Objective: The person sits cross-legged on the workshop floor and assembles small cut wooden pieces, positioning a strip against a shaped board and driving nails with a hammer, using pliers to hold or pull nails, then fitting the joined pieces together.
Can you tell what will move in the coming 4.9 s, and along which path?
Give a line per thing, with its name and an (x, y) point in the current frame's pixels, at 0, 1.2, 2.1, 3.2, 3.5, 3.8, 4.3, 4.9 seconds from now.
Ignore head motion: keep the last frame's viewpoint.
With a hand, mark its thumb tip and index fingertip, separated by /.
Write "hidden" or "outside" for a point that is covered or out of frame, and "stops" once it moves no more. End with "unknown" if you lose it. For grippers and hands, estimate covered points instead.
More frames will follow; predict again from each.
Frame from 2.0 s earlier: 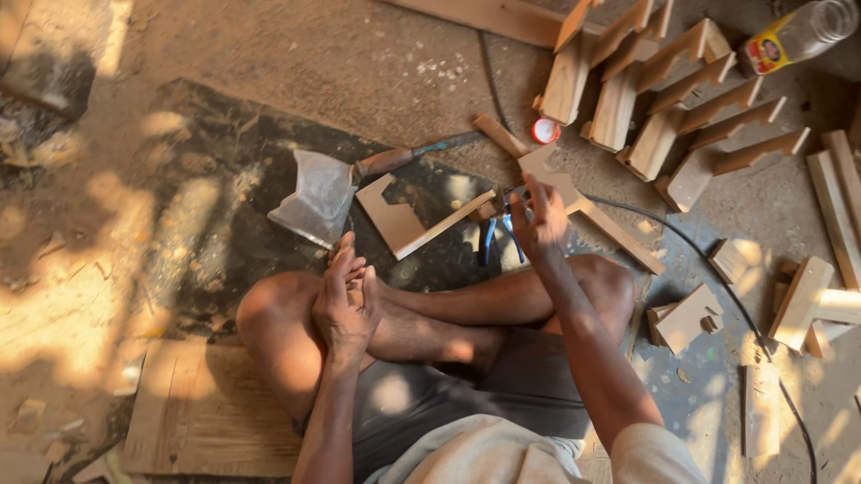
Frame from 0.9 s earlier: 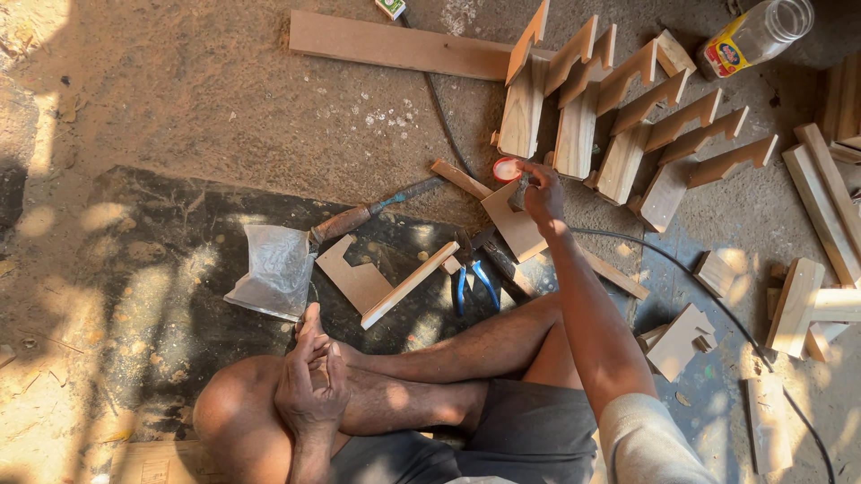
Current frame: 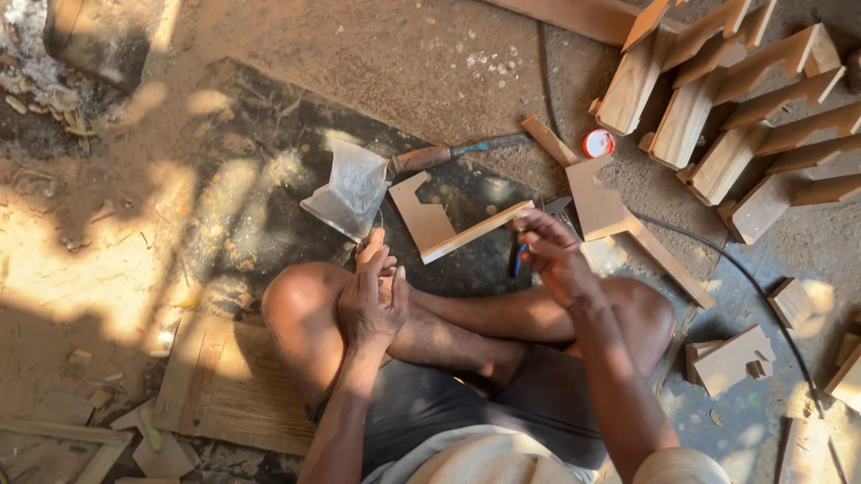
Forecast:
notched flat wooden board: (596, 199) (596, 199) (596, 199) (596, 199) (596, 199) (633, 92) (653, 106) (488, 197)
left hand: (400, 273)/(384, 249) (463, 230)/(446, 203) (449, 138)/(435, 107) (435, 142)/(425, 109) (439, 140)/(429, 102) (431, 149)/(422, 113) (416, 169)/(402, 137) (487, 224)/(486, 217)
right hand: (532, 239)/(529, 218) (523, 236)/(518, 201) (569, 127)/(583, 93) (630, 82)/(635, 72) (641, 89)/(684, 60) (607, 148)/(674, 78) (658, 137)/(721, 104) (607, 140)/(650, 95)

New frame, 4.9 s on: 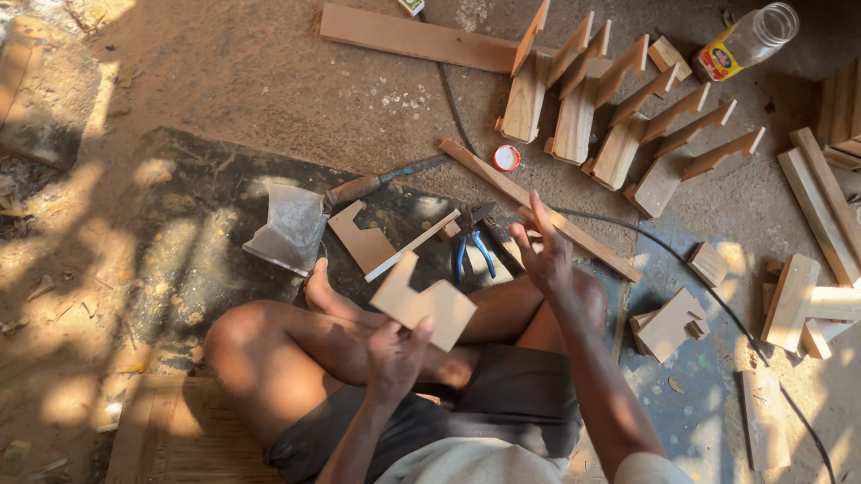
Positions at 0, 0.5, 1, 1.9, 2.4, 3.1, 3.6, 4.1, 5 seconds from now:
notched flat wooden board: (422, 304) (347, 308) (349, 312) (369, 233) (384, 229) (382, 218) (388, 211) (390, 204) (429, 199)
clear plastic bag of nails: (288, 229) (288, 229) (288, 229) (288, 229) (288, 229) (288, 229) (288, 229) (288, 229) (343, 202)
left hand: (428, 323)/(427, 314) (350, 319)/(350, 312) (353, 323)/(354, 317) (365, 241)/(347, 224) (377, 283)/(350, 241) (394, 265)/(389, 250) (398, 253)/(395, 252) (374, 256)/(360, 238) (388, 259)/(366, 233)
right hand: (513, 228)/(536, 192) (509, 173)/(503, 154) (504, 174)/(504, 165) (390, 239)/(385, 199) (410, 241)/(419, 200) (402, 233)/(411, 186) (411, 243)/(409, 183) (411, 232)/(408, 174) (452, 228)/(445, 170)

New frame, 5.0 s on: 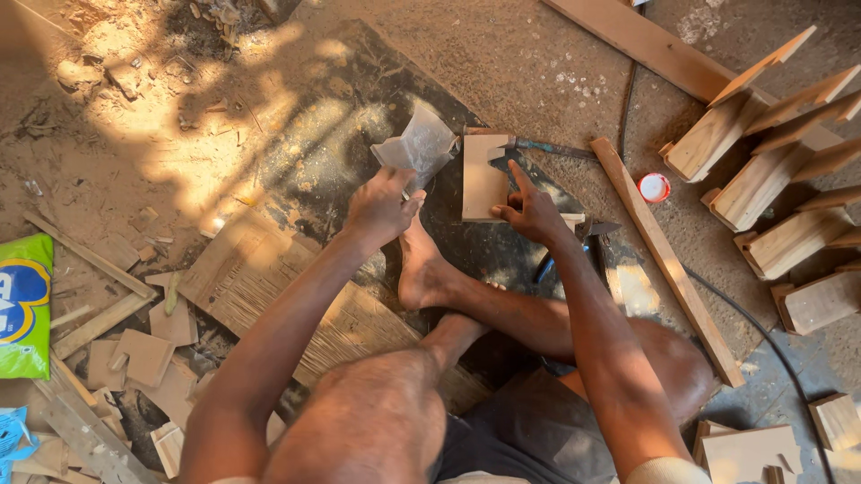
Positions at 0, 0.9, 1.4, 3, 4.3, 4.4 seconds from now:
notched flat wooden board: (484, 176) (492, 144) (507, 135) hidden (520, 117) (521, 115)
clear plastic bag of nails: (416, 148) (403, 133) (393, 124) (413, 78) (410, 110) (410, 110)
left hand: (418, 204)/(412, 173) (411, 157)/(406, 125) (443, 109)/(441, 112) (473, 90)/(467, 57) (481, 93)/(477, 84) (481, 99)/(479, 89)
right hand: (492, 213)/(514, 158) (501, 185)/(525, 133) (516, 174)/(538, 123) unknown

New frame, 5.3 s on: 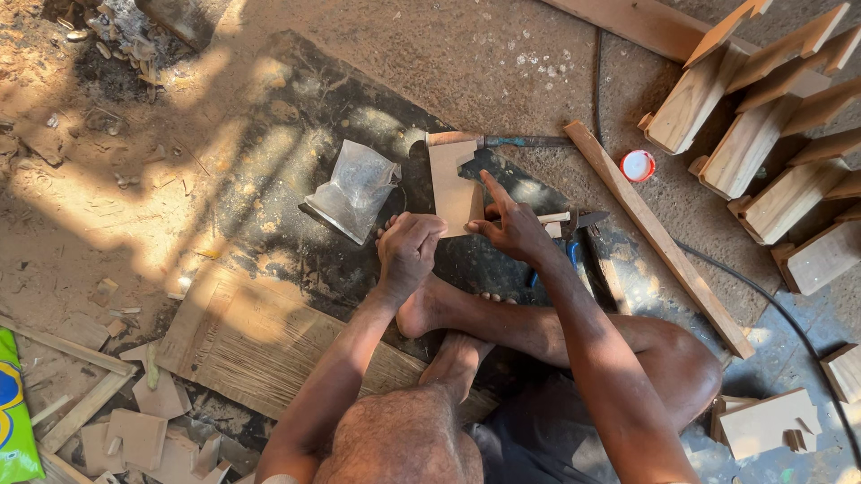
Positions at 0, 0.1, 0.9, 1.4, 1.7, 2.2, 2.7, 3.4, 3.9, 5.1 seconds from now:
hammer with worn wooden handle: (596, 251) (596, 251) (596, 251) (596, 251) (596, 251) (596, 251) (595, 247) (594, 242) (593, 237) (471, 251)
left hand: (438, 226)/(439, 223) (441, 228)/(442, 223) (440, 232)/(433, 223) (439, 234)/(440, 232) (435, 233)/(438, 234) (431, 231)/(436, 234) (431, 231)/(432, 236) (428, 235)/(432, 237) (432, 238)/(429, 233) (427, 240)/(420, 231)
right hand: (470, 228)/(489, 168) (468, 229)/(488, 169) (466, 230)/(483, 173) (463, 230)/(480, 173) (462, 229)/(479, 173) (459, 229)/(476, 172) (527, 209)/(554, 171) (602, 265)/(640, 229) (590, 272)/(617, 234) (486, 286)/(488, 244)

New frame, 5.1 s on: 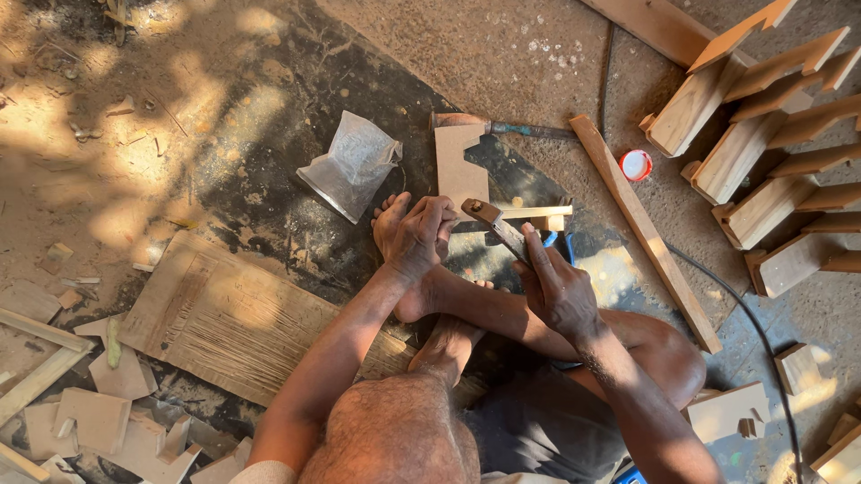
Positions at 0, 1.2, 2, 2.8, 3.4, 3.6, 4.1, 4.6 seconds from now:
hammer with worn wooden handle: (504, 233) (498, 232) (510, 193) (501, 169) stops
left hand: (450, 219)/(446, 208) (449, 220)/(442, 214) (448, 219)/(441, 214) (446, 228)/(447, 203) (444, 225)/(449, 204) (445, 225)/(449, 204) (445, 236)/(430, 208) (445, 234)/(432, 205)
right hand: (514, 268)/(525, 226) (512, 272)/(522, 230) (494, 233)/(519, 200) (474, 212)/(494, 203) stops

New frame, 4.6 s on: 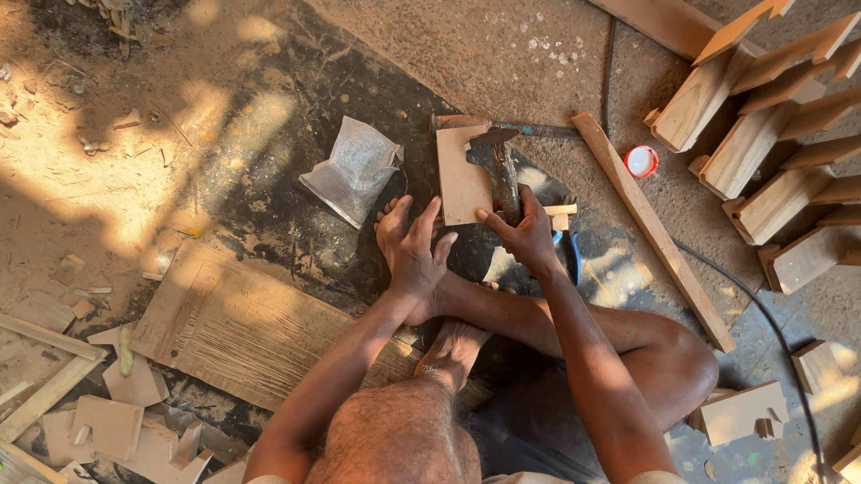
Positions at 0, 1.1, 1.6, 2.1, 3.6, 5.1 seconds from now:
hammer with worn wooden handle: (503, 171) (502, 171) (500, 170) (499, 170) (492, 240) (505, 238)
left hand: (452, 238)/(439, 209) (448, 225)/(456, 209) (463, 204)/(447, 184) (462, 203)/(444, 186) stops
right hand: (481, 214)/(500, 205) (479, 212)/(498, 201) (479, 212)/(498, 198) (482, 211)/(500, 194) (508, 270)/(510, 234) (507, 271)/(515, 238)

